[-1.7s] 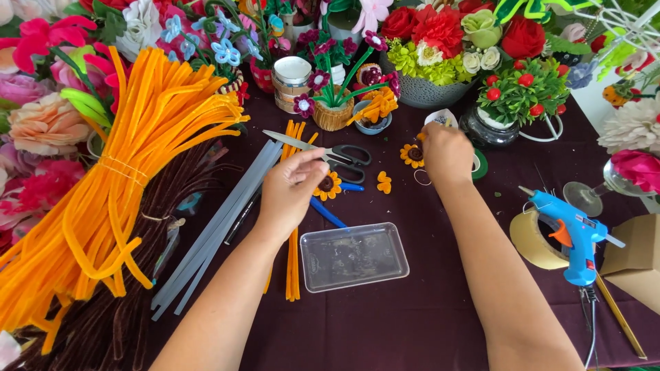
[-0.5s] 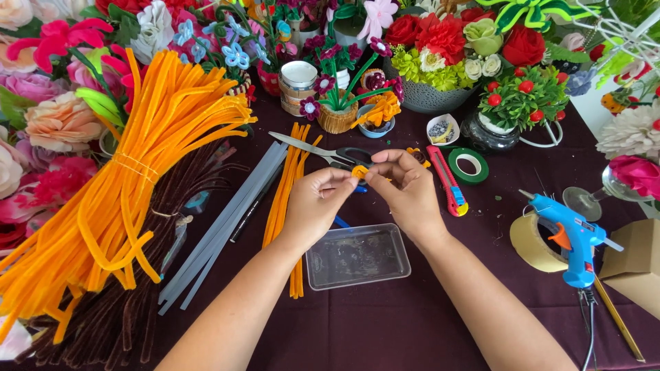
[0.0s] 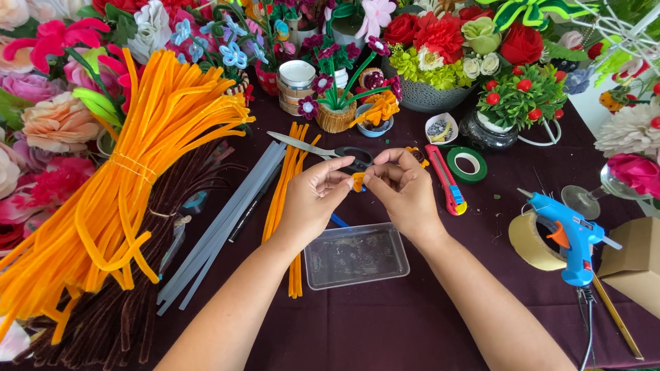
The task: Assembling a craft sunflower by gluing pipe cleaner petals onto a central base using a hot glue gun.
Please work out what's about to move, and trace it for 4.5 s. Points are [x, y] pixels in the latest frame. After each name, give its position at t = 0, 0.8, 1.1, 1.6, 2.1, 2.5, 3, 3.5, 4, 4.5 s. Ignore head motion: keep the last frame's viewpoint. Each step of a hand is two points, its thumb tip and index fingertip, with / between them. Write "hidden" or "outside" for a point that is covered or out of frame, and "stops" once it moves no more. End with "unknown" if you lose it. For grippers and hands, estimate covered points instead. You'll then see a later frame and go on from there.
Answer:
left hand: [351, 183]/[353, 159] [348, 177]/[350, 169] [353, 176]/[354, 170] [352, 182]/[356, 176] [358, 192]/[362, 186] [355, 187]/[359, 187] [355, 183]/[361, 186] [358, 180]/[361, 182] [361, 179]/[369, 183] [355, 179]/[360, 178]
right hand: [366, 178]/[373, 161] [360, 177]/[365, 162] [356, 180]/[353, 177] [364, 184]/[358, 181] [365, 193]/[366, 178] [362, 189]/[365, 171] [360, 177]/[359, 184] [362, 174]/[360, 179] [361, 171]/[359, 179] [374, 166]/[368, 168]

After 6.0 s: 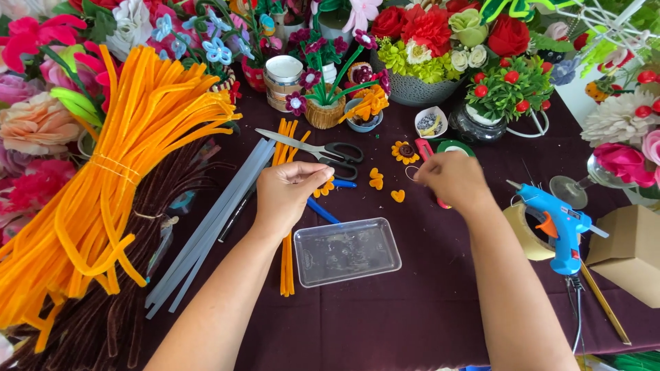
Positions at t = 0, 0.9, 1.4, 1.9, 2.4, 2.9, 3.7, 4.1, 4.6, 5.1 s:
partly assembled orange pipe cleaner sunflower: [405, 151] [374, 147] [331, 163] [334, 166] [332, 166] [323, 158] [323, 160] [324, 161] [319, 161] [316, 164]
left hand: [332, 171]/[330, 161] [328, 169]/[324, 150] [337, 171]/[333, 155] [329, 176]/[330, 144] [338, 174]/[335, 141] [330, 167]/[319, 132] [328, 170]/[334, 152] stops
right hand: [423, 175]/[418, 176] [380, 157]/[383, 145] [346, 166]/[345, 147] [350, 165]/[345, 168] [348, 161]/[345, 159] [347, 162]/[345, 161] [337, 168]/[338, 163] [339, 167]/[338, 169] stops

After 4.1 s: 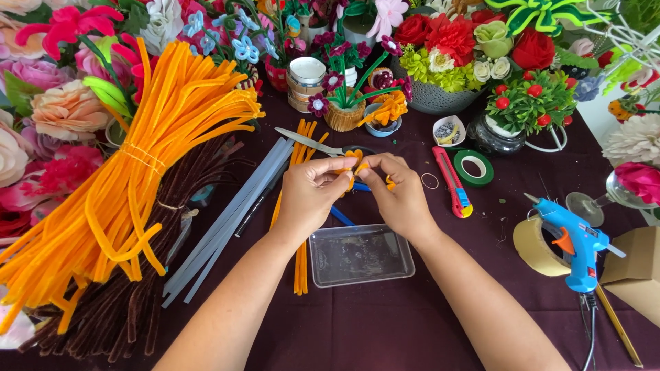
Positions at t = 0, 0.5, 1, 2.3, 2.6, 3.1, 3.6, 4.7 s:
partly assembled orange pipe cleaner sunflower: [353, 163] [349, 162] [346, 165] [329, 149] [308, 137] [322, 142] [334, 145] [344, 161]
black-handled scissors: [334, 150] [334, 150] [334, 150] [334, 150] [337, 154] [341, 148] [414, 140] [397, 139]
left hand: [350, 175]/[355, 155] [349, 175]/[352, 156] [353, 177]/[352, 152] [337, 156]/[336, 154] [313, 143]/[314, 144] [325, 147]/[326, 138] [328, 147]/[330, 143] [343, 163]/[348, 158]
right hand: [360, 170]/[358, 171] [358, 172]/[357, 174] [359, 171]/[356, 171] [350, 187]/[350, 182] [375, 165]/[373, 160] [363, 162]/[366, 151] [373, 167]/[385, 169] [351, 171]/[366, 160]

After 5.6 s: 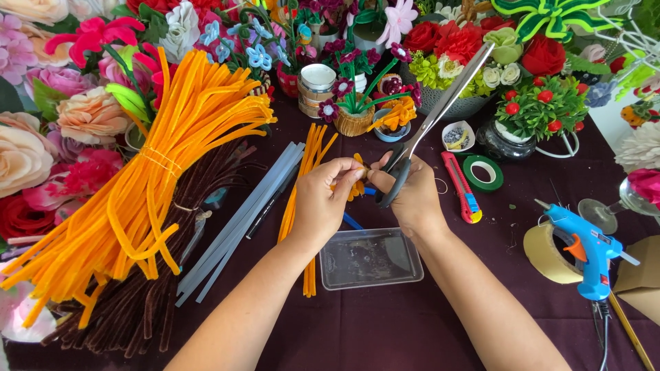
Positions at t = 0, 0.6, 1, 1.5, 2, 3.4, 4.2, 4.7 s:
partly assembled orange pipe cleaner sunflower: [360, 168] [362, 167] [365, 167] [325, 139] [378, 166] [318, 124] [315, 118] [317, 115]
black-handled scissors: [411, 144] [413, 147] [419, 150] [376, 158] [430, 145] [366, 210] [356, 208] [355, 209]
left hand: [359, 171]/[364, 167] [363, 172]/[365, 167] [360, 169]/[365, 166] [315, 143]/[322, 139] [369, 180]/[376, 183] [313, 145]/[307, 127] [312, 142]/[303, 123] [309, 143]/[302, 123]
right hand: [361, 175]/[374, 165] [365, 172]/[379, 164] [369, 171]/[384, 163] [379, 173]/[355, 197] [373, 168]/[389, 166] [374, 230]/[378, 254] [364, 224]/[361, 252] [376, 216]/[363, 254]

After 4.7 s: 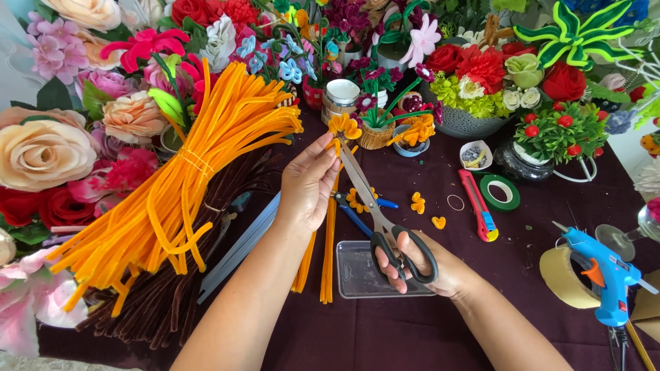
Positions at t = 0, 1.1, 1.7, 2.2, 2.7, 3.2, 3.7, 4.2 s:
left hand: [334, 154]/[328, 134] [337, 157]/[336, 139] [334, 153]/[336, 143] [346, 160]/[349, 153] [352, 167]/[354, 159] stops
right hand: [398, 227]/[381, 264] [375, 242]/[389, 263] [376, 240]/[378, 267] [373, 245]/[379, 267] [375, 230]/[372, 261] [373, 231]/[368, 260] [370, 230]/[365, 266] [374, 232]/[367, 261]

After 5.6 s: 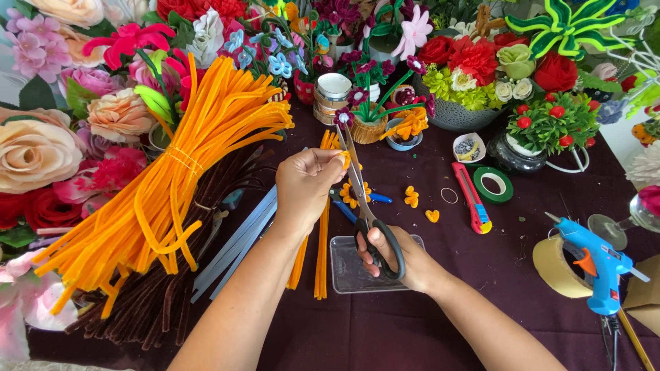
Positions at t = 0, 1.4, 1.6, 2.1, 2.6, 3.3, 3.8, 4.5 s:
black-handled scissors: [365, 211] [374, 205] [374, 205] [384, 201] [371, 214] [369, 240] stops
small orange pipe cleaner petal piece: [345, 160] [352, 165] [351, 166] [346, 161] [342, 151] [371, 166] [376, 172] [373, 183]
left hand: [343, 161]/[345, 151] [352, 168]/[353, 160] [351, 169]/[353, 160] [346, 164]/[348, 155] [337, 151]/[340, 134] [367, 175]/[370, 148] [369, 175]/[367, 147] [369, 177]/[367, 142]
right hand: [369, 225]/[362, 257] [387, 217]/[371, 248] [389, 219]/[375, 251] [387, 222]/[387, 244] [385, 239]/[393, 222] [373, 177]/[378, 159] [386, 179]/[379, 179] [377, 180]/[377, 175]

